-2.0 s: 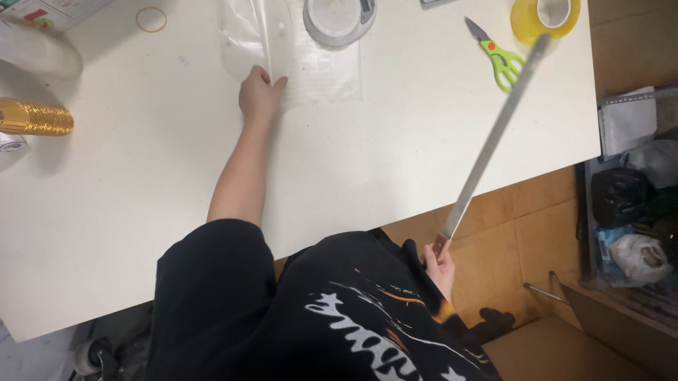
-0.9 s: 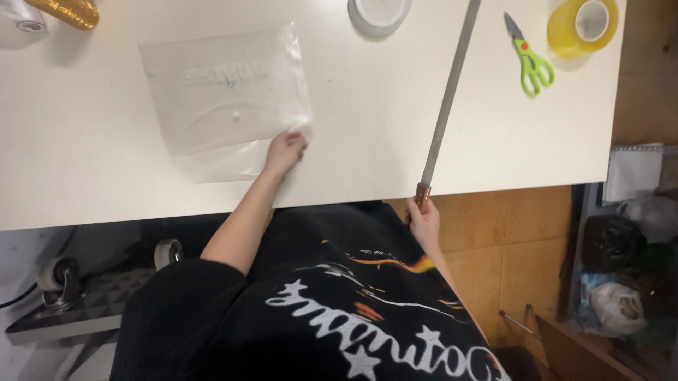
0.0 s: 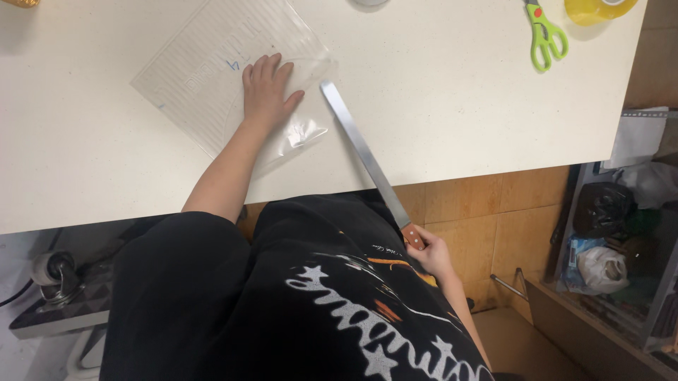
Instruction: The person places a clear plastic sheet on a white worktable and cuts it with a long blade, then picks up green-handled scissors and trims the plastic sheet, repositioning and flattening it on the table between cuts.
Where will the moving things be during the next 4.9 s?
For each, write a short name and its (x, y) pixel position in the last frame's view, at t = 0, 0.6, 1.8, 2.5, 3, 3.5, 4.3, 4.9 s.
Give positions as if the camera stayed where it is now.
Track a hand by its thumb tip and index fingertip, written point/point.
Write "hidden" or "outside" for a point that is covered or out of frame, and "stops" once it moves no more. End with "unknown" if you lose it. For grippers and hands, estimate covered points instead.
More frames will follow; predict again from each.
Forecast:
clear plastic snap folder: (235, 79) (235, 72) (280, 83) (278, 92) (282, 104) (285, 104) (283, 101) (291, 100)
long knife with wooden handle: (373, 169) (366, 154) (367, 116) (362, 145) (359, 147) (364, 153) (364, 140) (364, 148)
left hand: (301, 93)/(290, 63) (296, 77)/(295, 77) (344, 123)/(344, 119) (346, 139)/(349, 106) (348, 154)/(356, 125) (350, 153)/(354, 119) (356, 157)/(364, 127) (355, 165)/(368, 138)
right hand: (408, 245)/(409, 227) (404, 224)/(410, 209) (386, 200)/(395, 188) (380, 220)/(393, 216) (373, 218)/(387, 215) (379, 231)/(395, 226) (385, 212)/(396, 208) (383, 215)/(393, 215)

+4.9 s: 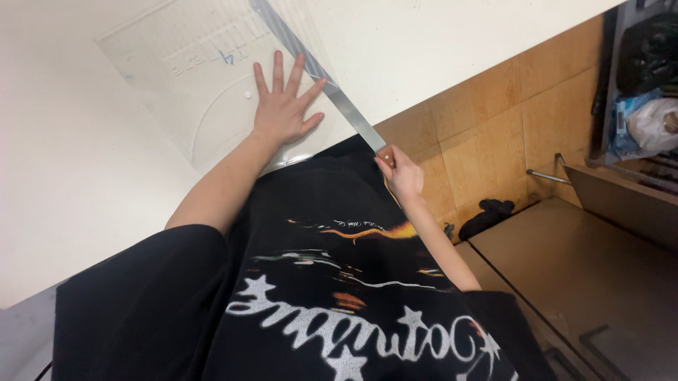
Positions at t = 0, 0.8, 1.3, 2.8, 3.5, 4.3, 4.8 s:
long knife with wooden handle: (331, 90) (341, 88) (346, 92) (348, 84) (338, 67) stops
left hand: (324, 116)/(326, 79) (324, 108)/(324, 70) (328, 110)/(330, 71) (334, 110)/(335, 71) (308, 48)/outside (314, 50)/outside (313, 49)/outside

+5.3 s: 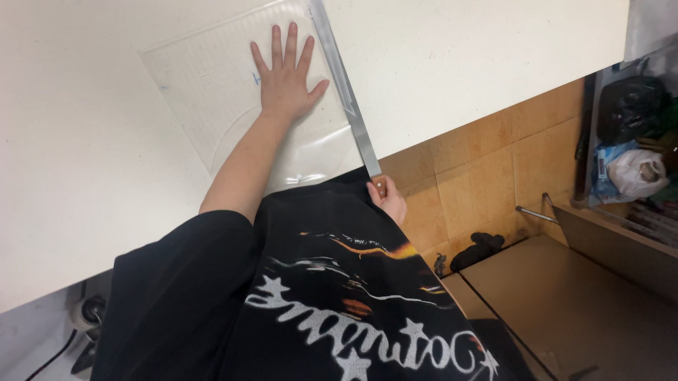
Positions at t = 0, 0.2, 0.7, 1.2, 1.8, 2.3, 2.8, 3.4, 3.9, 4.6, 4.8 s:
clear plastic snap folder: (249, 91) (251, 90) (249, 89) (247, 90) (245, 82) (244, 81) (244, 82) (237, 83) (219, 84) (183, 96) (175, 100)
long knife with wooden handle: (349, 99) (350, 96) (355, 98) (358, 102) (363, 94) (364, 82) (370, 77) (380, 64) (365, 44) (394, 60) (368, 28)
left hand: (331, 80)/(312, 30) (332, 79)/(313, 28) (332, 80)/(313, 28) (329, 81)/(312, 31) (333, 41)/outside (335, 46)/outside (333, 47)/outside (325, 47)/outside (308, 48)/outside (263, 44)/outside (253, 63)/(217, 27)
right hand: (368, 179)/(383, 173) (369, 176)/(383, 170) (379, 178)/(390, 173) (388, 177)/(398, 173) (388, 177)/(399, 172) (392, 176)/(403, 173) (405, 169)/(416, 168) (428, 153)/(438, 148) (425, 146)/(435, 140) (430, 148)/(442, 139) (411, 121)/(423, 97)

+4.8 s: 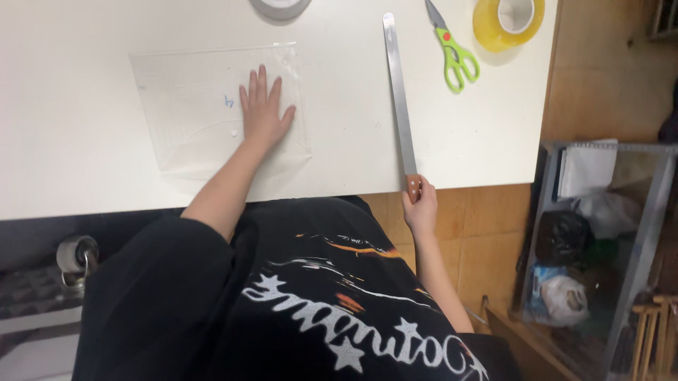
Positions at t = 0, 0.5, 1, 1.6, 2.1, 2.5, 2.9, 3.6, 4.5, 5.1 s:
clear plastic snap folder: (222, 112) (227, 119) (229, 113) (214, 125) (223, 128) (224, 122) (218, 121) (211, 118) (219, 102) (215, 99)
long knife with wooden handle: (402, 112) (394, 96) (407, 69) stops
green-handled scissors: (451, 49) (451, 49) (451, 49) (448, 47) (433, 74) (319, 126) (308, 104) (298, 83) (318, 90) (346, 65)
left hand: (296, 106)/(279, 72) (256, 157)/(243, 125) (269, 145)/(275, 114) (255, 150)/(255, 124) (260, 152)/(264, 119) (269, 151)/(276, 120) (269, 148)/(276, 119) (267, 150)/(270, 120) (271, 99)/(259, 74) (276, 133)/(267, 95)
right hand: (405, 191)/(419, 175) (387, 180)/(400, 163) (377, 169)/(389, 157) (450, 78)/(463, 60) (429, 123)/(428, 116) (355, 150)/(331, 153) (366, 133)/(309, 139) (369, 118)/(313, 129) (354, 139)/(347, 136) (355, 125)/(364, 112)

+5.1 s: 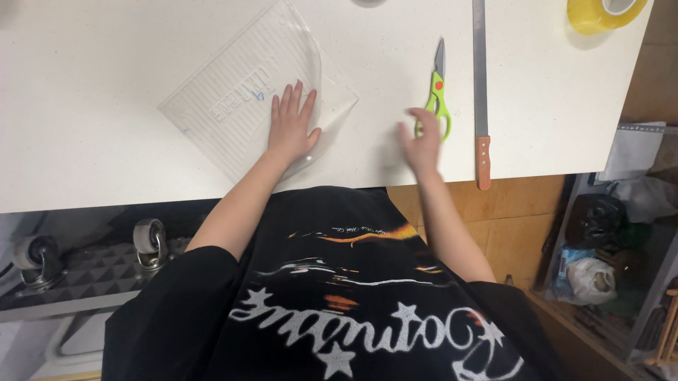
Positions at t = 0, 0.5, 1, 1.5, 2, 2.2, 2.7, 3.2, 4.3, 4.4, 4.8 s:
clear plastic snap folder: (260, 97) (272, 104) (287, 102) (288, 99) (279, 100) (278, 99) (278, 85) (258, 94) (262, 88) (264, 91) (270, 95)
long knife with wooden handle: (481, 85) (481, 85) (481, 85) (481, 85) (481, 85) (481, 85) (481, 85) (462, 99) (479, 100) stops
green-handled scissors: (436, 93) (437, 101) (437, 101) (437, 101) (437, 101) (437, 101) (437, 101) (437, 101) (428, 101) (428, 109) (384, 165)
left hand: (319, 132)/(312, 93) (313, 111)/(316, 101) (305, 89)/(311, 77) (271, 68)/(275, 54) (304, 122)/(303, 103) (314, 148)/(320, 124) (339, 141)/(353, 116) (316, 123)/(324, 87) (315, 141)/(318, 120) (312, 147)/(319, 126) (320, 149)/(323, 139)
right hand: (401, 125)/(411, 112) (368, 107)/(363, 111) (333, 143)/(337, 108) (357, 139)/(356, 136) (362, 150)/(353, 132) (352, 159)/(355, 127) (423, 119)/(442, 100) (456, 150)/(475, 145) (412, 113)/(430, 105) (416, 122)/(432, 115) (392, 188)/(401, 161)

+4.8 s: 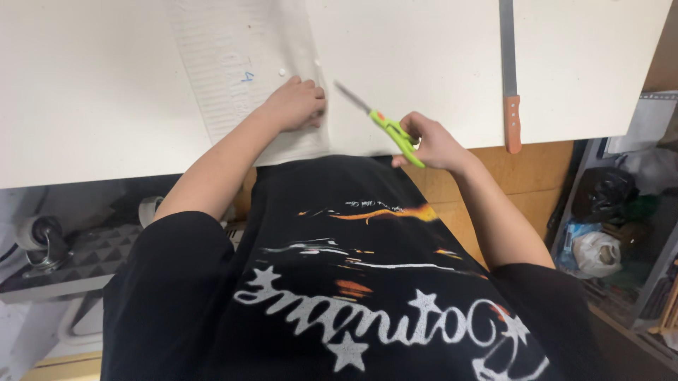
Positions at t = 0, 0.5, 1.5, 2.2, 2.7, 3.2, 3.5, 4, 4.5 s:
clear plastic snap folder: (260, 66) (272, 67) (250, 56) (259, 35) (272, 30) (266, 47) (252, 56) (254, 59) (289, 90)
green-handled scissors: (386, 124) (383, 128) (353, 127) (363, 113) (367, 121) (370, 125) (402, 114) (399, 67) (403, 67)
left hand: (316, 125)/(319, 114) (320, 132)/(344, 109) (320, 110)/(297, 86) (346, 79)/(314, 50) (360, 80)/(323, 50) (358, 83)/(320, 61) (341, 66)/(298, 51) (346, 64)/(330, 56) (369, 95)/(346, 83)
right hand: (394, 165)/(403, 136) (401, 163)/(414, 126) (379, 159)/(382, 114) (385, 149)/(396, 105) (389, 164)/(406, 115) (389, 162)/(405, 117) (408, 155)/(430, 115) (401, 101)/(417, 81) (375, 89)/(366, 111)

